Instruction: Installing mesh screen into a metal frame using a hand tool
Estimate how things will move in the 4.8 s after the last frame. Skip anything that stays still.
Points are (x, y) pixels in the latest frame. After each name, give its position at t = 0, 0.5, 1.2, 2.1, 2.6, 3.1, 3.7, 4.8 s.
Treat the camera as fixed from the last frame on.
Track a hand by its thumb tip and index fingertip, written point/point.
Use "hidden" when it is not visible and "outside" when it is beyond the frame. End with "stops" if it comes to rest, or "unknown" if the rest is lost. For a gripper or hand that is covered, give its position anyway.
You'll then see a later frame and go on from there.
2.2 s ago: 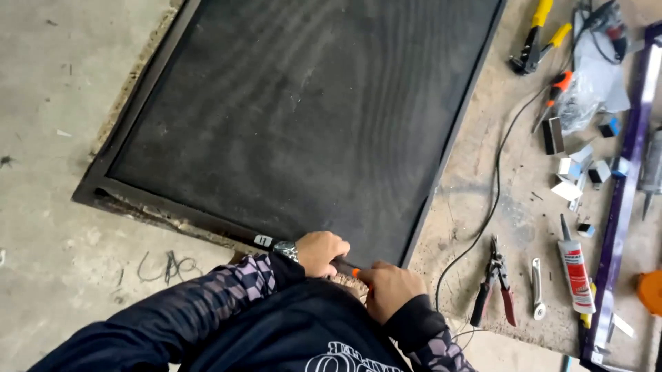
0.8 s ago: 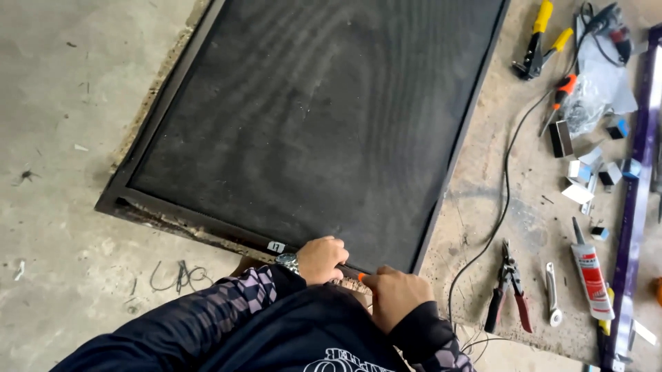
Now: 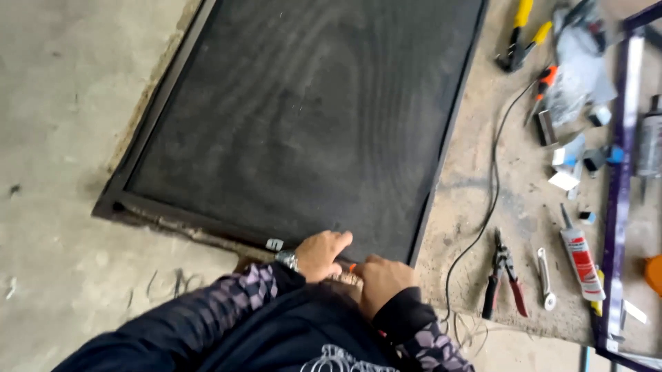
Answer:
orange and black screwdriver: (352, 268) (352, 270) (346, 270) (351, 266) (349, 268) (358, 268) (357, 270) (372, 254)
left hand: (339, 272)/(343, 251) (332, 271)/(321, 266) (323, 263)/(313, 269) (320, 264)/(312, 269) (324, 257)/(320, 263) (325, 257)/(326, 261) (329, 260)/(330, 259) (288, 244)/(286, 237)
right hand: (337, 288)/(354, 280) (371, 291)/(359, 280) (359, 285)/(354, 280) (373, 283)/(356, 274) (371, 283)/(355, 275) (377, 288)/(361, 280) (380, 288)/(361, 280) (376, 272)/(366, 242)

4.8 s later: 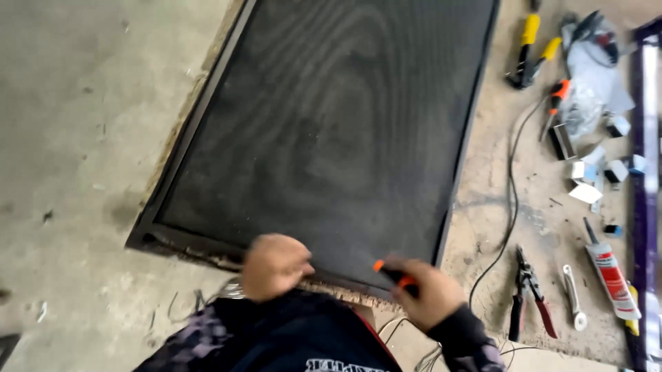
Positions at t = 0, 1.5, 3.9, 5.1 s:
dark metal screen frame: (326, 129) (351, 103) (368, 123) (337, 121)
orange and black screwdriver: (393, 275) (461, 273) stops
left hand: (311, 265)/(308, 258) (228, 251)/(196, 255) (251, 272)/(238, 255) (181, 243)/(177, 241)
right hand: (398, 293)/(386, 263) (405, 303)/(409, 304) (417, 282)/(416, 276) (428, 287)/(422, 290)

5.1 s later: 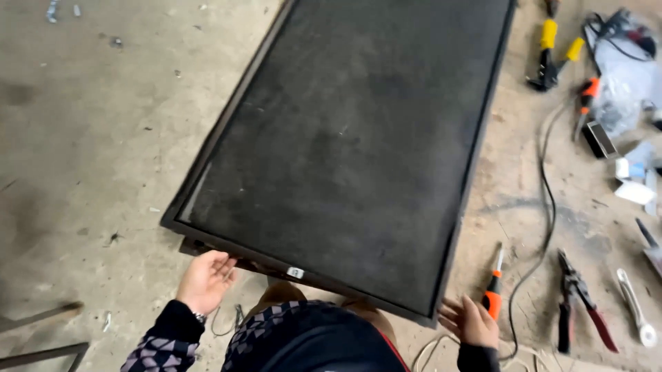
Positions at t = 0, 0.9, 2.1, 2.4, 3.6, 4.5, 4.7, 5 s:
dark metal screen frame: (357, 139) (356, 142) (402, 104) (394, 116) (394, 116) (394, 116) (448, 165) (430, 170)
black mesh sheet: (357, 139) (357, 139) (375, 108) (377, 107) (365, 123) (351, 150) (364, 145) (358, 145)
red and black handled snips: (576, 297) (576, 297) (576, 297) (576, 297) (576, 297) (572, 292) (575, 293) (534, 297)
left hand: (223, 257)/(219, 255) (270, 262)/(295, 263) (326, 274)/(317, 255) (433, 241)/(433, 244) (390, 267)/(391, 273) (377, 281)/(359, 280) (370, 283)/(397, 277) (430, 301)/(426, 300)
right hand: (463, 297)/(457, 301) (481, 301)/(475, 291) (515, 272)/(507, 266) (503, 261)/(501, 259) (409, 284)/(409, 277) (547, 318)/(616, 304) (563, 318)/(594, 309) (537, 314)/(536, 306)

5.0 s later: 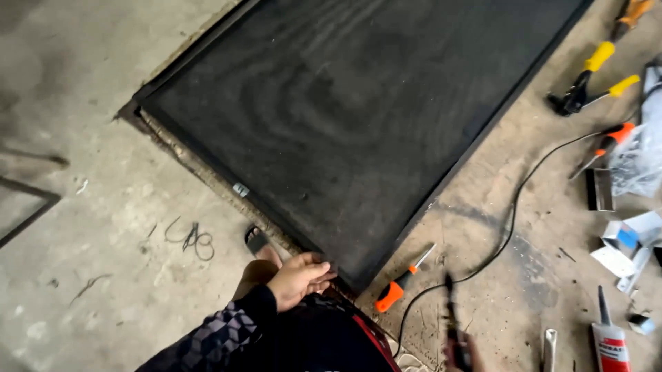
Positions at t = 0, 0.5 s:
dark metal screen frame: (346, 103) (340, 129)
black mesh sheet: (346, 103) (342, 128)
red and black handled snips: (454, 325) (380, 342)
right hand: (447, 342)/(451, 334) outside/(397, 344)

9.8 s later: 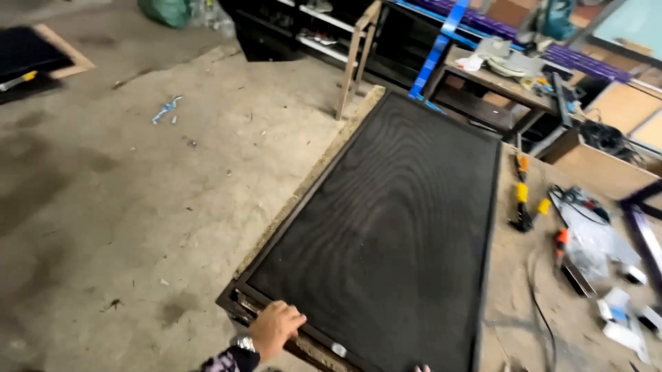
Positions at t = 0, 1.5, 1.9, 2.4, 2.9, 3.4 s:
dark metal screen frame: (393, 227) (387, 224) (386, 225) (387, 225) (385, 235) (436, 214)
left hand: (297, 327)/(303, 316) (296, 353)/(313, 321) (297, 355)/(311, 321) (298, 353)/(311, 325) (298, 344)/(305, 336) (345, 295)/(352, 284)

